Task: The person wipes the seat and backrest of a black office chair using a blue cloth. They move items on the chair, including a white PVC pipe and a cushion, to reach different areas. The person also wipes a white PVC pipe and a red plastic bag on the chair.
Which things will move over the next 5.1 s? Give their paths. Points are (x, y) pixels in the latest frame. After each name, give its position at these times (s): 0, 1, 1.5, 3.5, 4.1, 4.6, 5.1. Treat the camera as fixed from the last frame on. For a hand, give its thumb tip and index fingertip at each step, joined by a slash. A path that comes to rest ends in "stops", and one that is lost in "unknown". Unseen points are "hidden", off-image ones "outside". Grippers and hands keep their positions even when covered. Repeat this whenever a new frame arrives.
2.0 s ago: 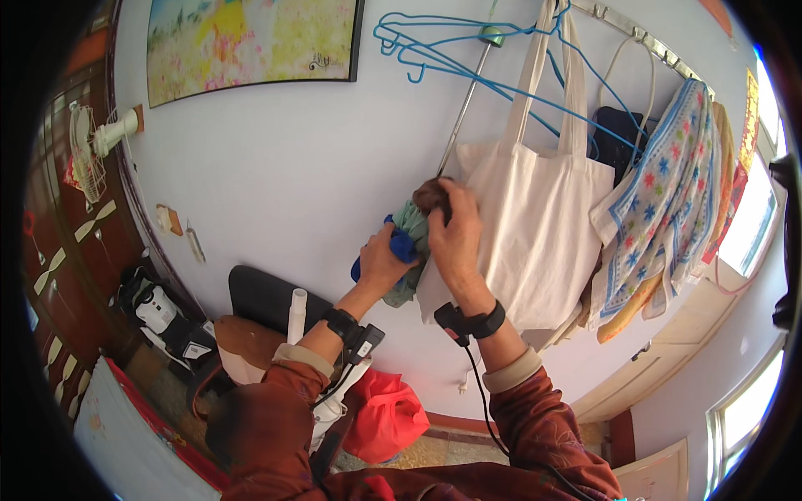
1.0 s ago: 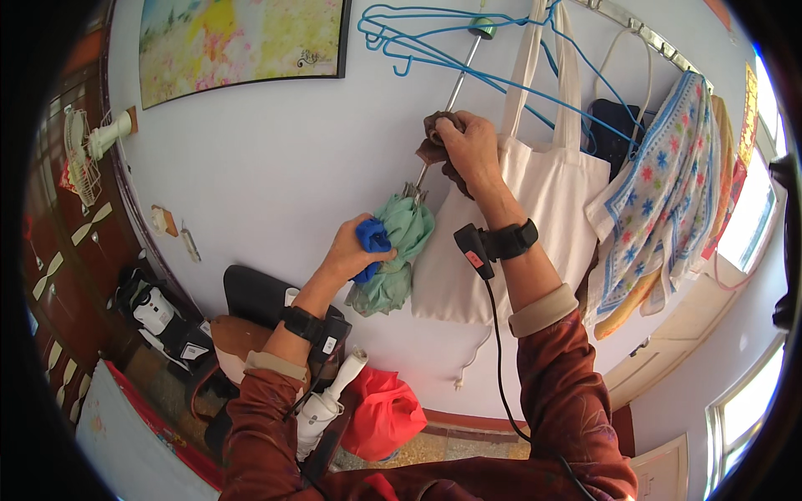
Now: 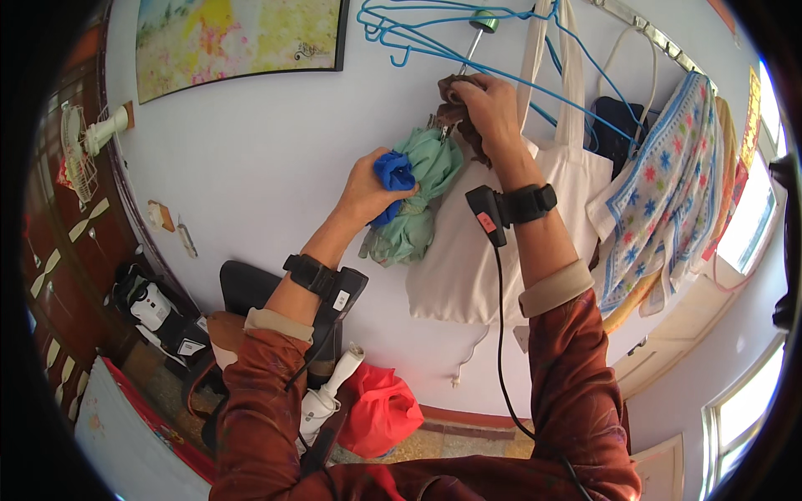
blue cloth: (392, 175) (227, 253) (272, 302) (259, 309) (269, 294) (268, 295) (286, 319)
brown cloth: (455, 109) (335, 274) (335, 320) (302, 304) (303, 305) (333, 366) (306, 314)
green folding umbrella: (419, 185) (425, 203) stops
left hand: (418, 190)/(401, 171) (229, 235)/(222, 236) (285, 309)/(276, 283) (256, 294)/(239, 295) (278, 301)/(279, 274) (278, 301)/(280, 276) (292, 315)/(294, 298)
right hand: (457, 85)/(453, 86) (334, 287)/(341, 265) (347, 334)/(326, 311) (310, 320)/(293, 306) (309, 323)/(297, 306) (326, 383)/(319, 378) (303, 318)/(315, 298)

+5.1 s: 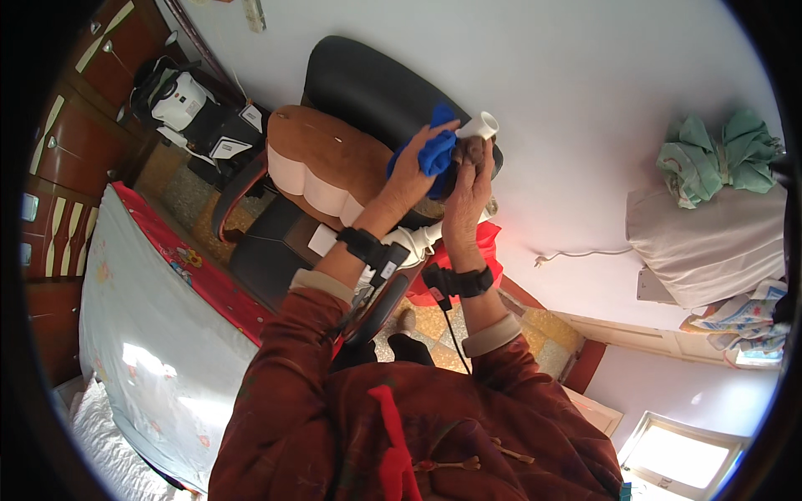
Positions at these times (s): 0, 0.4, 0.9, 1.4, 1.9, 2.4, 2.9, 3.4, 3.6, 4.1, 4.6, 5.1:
blue cloth: (434, 150) (375, 198) (361, 167) (322, 140) (348, 106) (370, 56) (341, 49) (413, 93) (461, 95) (393, 171) (385, 178) (386, 183)
brown cloth: (469, 153) (407, 215) (479, 161) (461, 127) (463, 129) (464, 130) (461, 125) (484, 159) (494, 157) (428, 211) (470, 127) (480, 131)
left hand: (449, 148)/(456, 123) (394, 206)/(395, 181) (375, 177)/(372, 143) (324, 148)/(315, 126) (355, 114)/(351, 93) (396, 72)/(390, 56) (366, 66)/(360, 51) (424, 90)/(427, 80) (463, 112)/(470, 88) (406, 189)/(404, 167) (415, 204)/(402, 172) (413, 206)/(400, 184)
right hand: (467, 159)/(487, 135) (398, 220)/(408, 199) (463, 183)/(473, 150) (463, 143)/(464, 116) (461, 145)/(465, 118) (462, 147)/(465, 119) (458, 144)/(462, 116) (498, 140)/(492, 126) (513, 151)/(516, 123) (432, 197)/(445, 169) (473, 136)/(476, 104) (480, 142)/(480, 111)

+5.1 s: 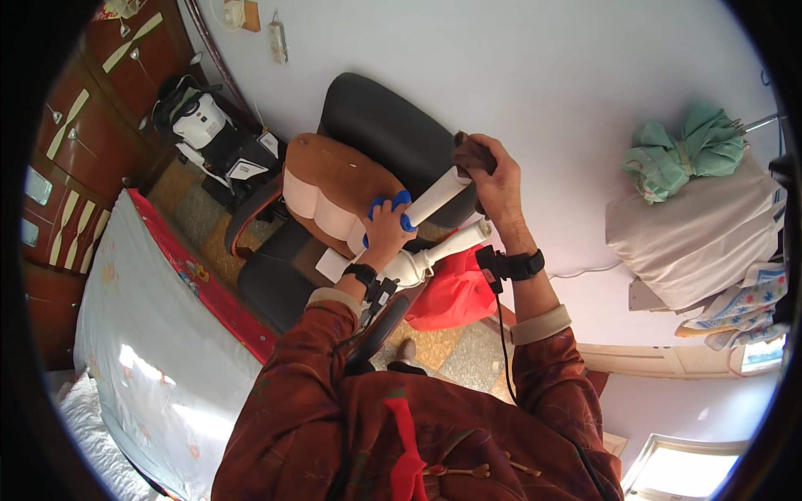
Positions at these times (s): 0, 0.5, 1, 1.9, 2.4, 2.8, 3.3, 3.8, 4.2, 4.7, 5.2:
blue cloth: (391, 208) (427, 176) (373, 227) (399, 113) (337, 182) (373, 254) (353, 267) (405, 243) (364, 263) (350, 269) (338, 265)
brown cloth: (471, 155) (465, 163) (461, 165) (443, 155) (445, 155) (450, 158) stops
left hand: (414, 229)/(403, 209) (445, 207)/(434, 180) (391, 242)/(382, 229) (411, 125)/(407, 103) (338, 181)/(329, 168) (374, 246)/(365, 250) (359, 261)/(353, 267) (406, 234)/(391, 235) (373, 252)/(358, 257) (350, 259)/(330, 255) (346, 275)/(342, 262)
right hand: (471, 165)/(471, 138) (466, 169)/(468, 141) (462, 174)/(469, 144) (445, 173)/(442, 142) (449, 171)/(445, 141) (453, 177)/(447, 142) (454, 171)/(449, 141) (455, 174)/(449, 142) (453, 177)/(449, 143) (449, 170)/(450, 140) (451, 166)/(454, 139)

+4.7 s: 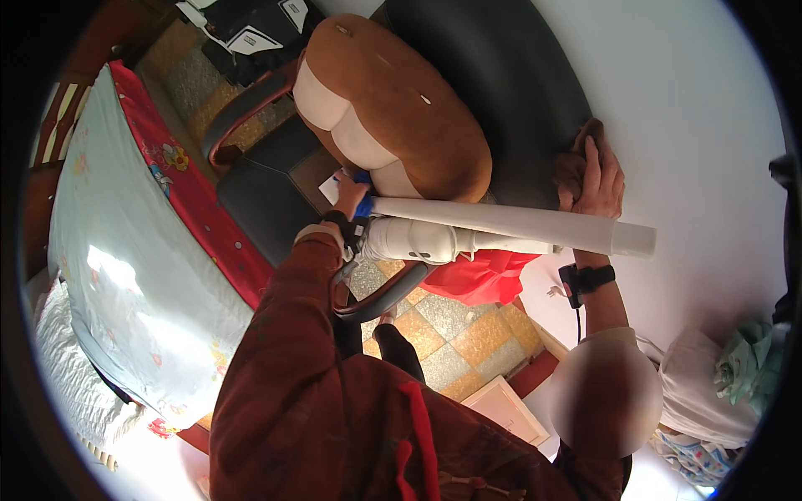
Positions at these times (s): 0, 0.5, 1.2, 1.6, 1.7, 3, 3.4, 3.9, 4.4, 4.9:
blue cloth: (361, 192) (348, 185) (414, 237) (412, 235) (434, 236) (419, 247) (420, 256) (475, 250) (505, 281) (495, 308)
brown cloth: (576, 163) (582, 167) (582, 160) (576, 158) (576, 156) (536, 234) (519, 237) (526, 241) (528, 271) (511, 302)
white handheld vacuum body with wrapped cord: (414, 240) (414, 240) (414, 240) (414, 240) (414, 240) (418, 240) (422, 240) (441, 251) (447, 279) (479, 287)
left hand: (365, 181)/(339, 167) (354, 200)/(353, 183) (419, 246)/(414, 229) (423, 244)/(419, 230) (436, 250)/(435, 234) (420, 247)/(417, 234) (427, 253)/(422, 240) (480, 247)/(482, 230) (517, 276)/(534, 243) (523, 288)/(522, 272)
right hand: (567, 172)/(592, 137) (577, 175)/(597, 140) (574, 170)/(594, 135) (571, 170)/(591, 132) (571, 169)/(590, 132) (504, 242)/(514, 221) (497, 254)/(497, 237) (537, 242)/(547, 214) (536, 272)/(536, 243) (528, 291)/(526, 265)

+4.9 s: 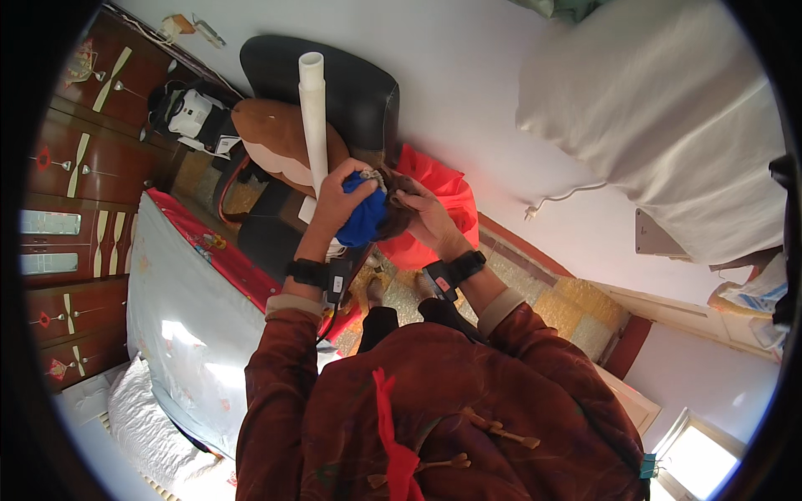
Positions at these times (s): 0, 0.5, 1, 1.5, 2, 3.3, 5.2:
blue cloth: (361, 213) (340, 239) (289, 269) (275, 265) (289, 252) (333, 232) (351, 232)
brown cloth: (395, 210) (374, 229) (326, 261) (320, 261) (319, 217) (393, 206) (384, 233)
white handheld vacuum body with wrapped cord: (352, 207) (341, 216) (308, 243) (302, 242) (296, 232) (330, 211) (315, 229)
left hand: (374, 185)/(369, 174) (347, 205)/(352, 198) (288, 238)/(289, 228) (273, 232)/(272, 225) (289, 221)/(288, 214) (346, 218)/(331, 186) (369, 219)/(356, 188)
right hand: (400, 191)/(388, 173) (375, 204)/(370, 188) (328, 256)/(318, 238) (320, 262)/(311, 239) (329, 247)/(319, 209) (385, 202)/(383, 200) (370, 200)/(368, 196)

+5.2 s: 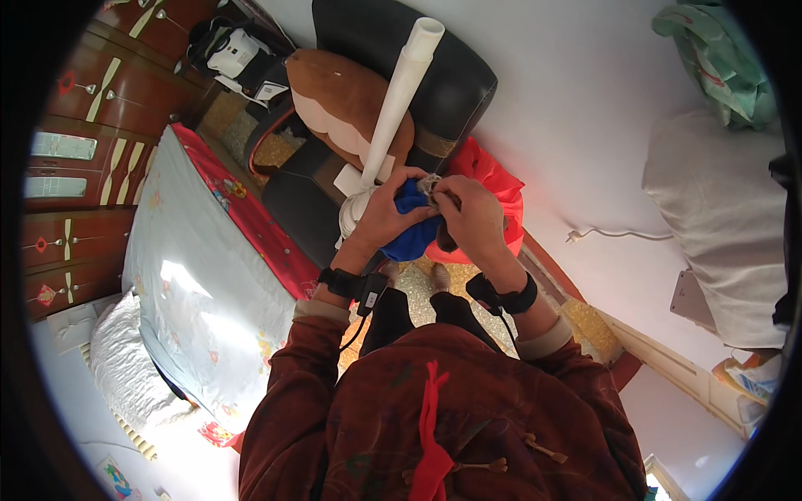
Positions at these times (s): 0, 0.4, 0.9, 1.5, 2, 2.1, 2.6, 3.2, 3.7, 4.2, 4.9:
brown cloth: (449, 233) (468, 236) (534, 263) (572, 307) (501, 253) (474, 249) (462, 247) (464, 239) (465, 240) (452, 239) (482, 250)
white handheld vacuum body with wrapped cord: (368, 209) (369, 209) (389, 203) (407, 193) (395, 205) (390, 207) (370, 212) (373, 212) (373, 212) (374, 211) (381, 208)
left hand: (433, 214)/(426, 177) (435, 212)/(427, 174) (425, 210)/(421, 174) (418, 205)/(413, 169) (431, 212)/(424, 176) (432, 214)/(426, 177) (436, 216)/(429, 178) (440, 215)/(432, 178) (441, 214)/(433, 177) (441, 212)/(434, 177) (438, 207)/(431, 172)
right hand: (441, 194)/(439, 189) (461, 187)/(457, 187) (547, 225)/(542, 225) (581, 287)/(582, 283) (492, 231)/(488, 210) (463, 219)/(457, 201) (443, 203)/(437, 200) (446, 196)/(440, 195) (453, 195)/(449, 192) (443, 194)/(444, 187) (495, 200)/(487, 202)

